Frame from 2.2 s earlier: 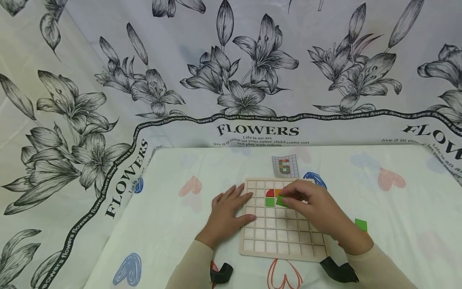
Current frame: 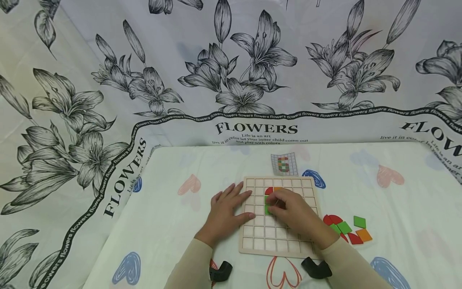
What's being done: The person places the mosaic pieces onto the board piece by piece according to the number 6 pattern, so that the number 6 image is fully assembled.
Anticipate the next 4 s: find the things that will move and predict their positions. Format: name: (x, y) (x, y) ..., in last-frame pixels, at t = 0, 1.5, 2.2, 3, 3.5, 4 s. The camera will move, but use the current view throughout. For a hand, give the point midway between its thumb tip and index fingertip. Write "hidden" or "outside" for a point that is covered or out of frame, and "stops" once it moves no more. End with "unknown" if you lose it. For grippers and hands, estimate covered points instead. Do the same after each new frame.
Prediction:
right hand: (262, 208) (283, 178) (311, 179) (344, 191) (355, 197) (351, 212)

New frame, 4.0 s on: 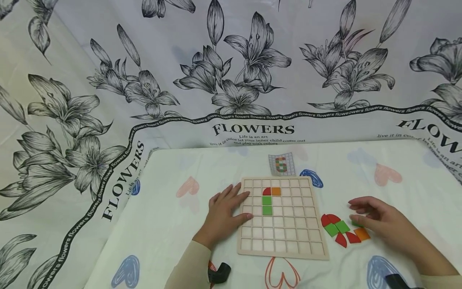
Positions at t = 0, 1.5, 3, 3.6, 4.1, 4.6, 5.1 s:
green square mosaic tile: (357, 221) (361, 210) (315, 218) (293, 216) (277, 213) (268, 214) (267, 221)
right hand: (348, 212) (353, 213) (311, 216) (288, 215) (272, 213) (264, 214) (263, 220)

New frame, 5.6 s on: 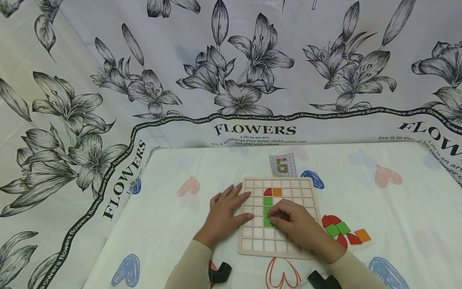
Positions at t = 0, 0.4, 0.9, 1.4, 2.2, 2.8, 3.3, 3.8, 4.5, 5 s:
right hand: (264, 219) (264, 213) (268, 207) (276, 199) (301, 188) (325, 190) (332, 197) (330, 206) (329, 221) (331, 221)

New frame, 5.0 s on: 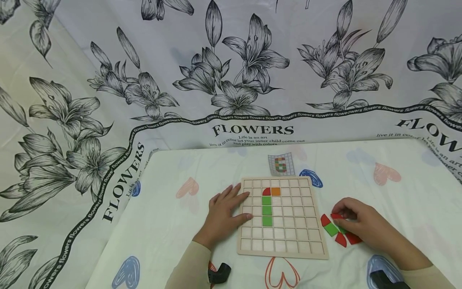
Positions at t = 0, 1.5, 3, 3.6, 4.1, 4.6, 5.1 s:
red quarter-circle mosaic tile: (337, 216) (330, 211) (289, 216) (272, 226) (265, 229) stops
right hand: (330, 220) (327, 214) (282, 219) (264, 223) (258, 228) (258, 232) (263, 232)

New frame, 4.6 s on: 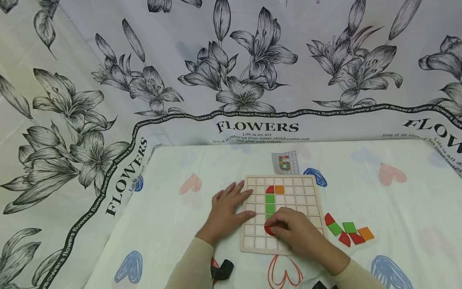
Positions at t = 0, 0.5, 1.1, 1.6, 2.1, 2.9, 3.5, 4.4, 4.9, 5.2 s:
right hand: (263, 230) (267, 230) (266, 223) (271, 209) (283, 200) (304, 189) (330, 190) (336, 197) (324, 215) (325, 221)

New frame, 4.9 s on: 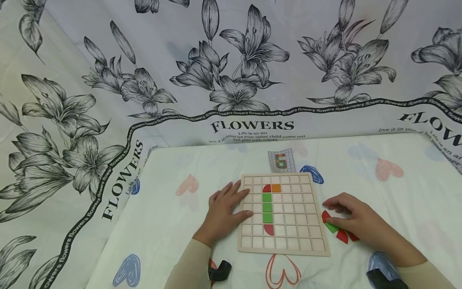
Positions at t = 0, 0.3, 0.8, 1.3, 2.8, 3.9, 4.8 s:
red quarter-circle mosaic tile: (326, 216) (327, 218) (333, 215) (332, 210) (332, 202) (315, 194) (297, 183)
right hand: (320, 213) (321, 219) (321, 218) (322, 213) (323, 204) (310, 193) (293, 181)

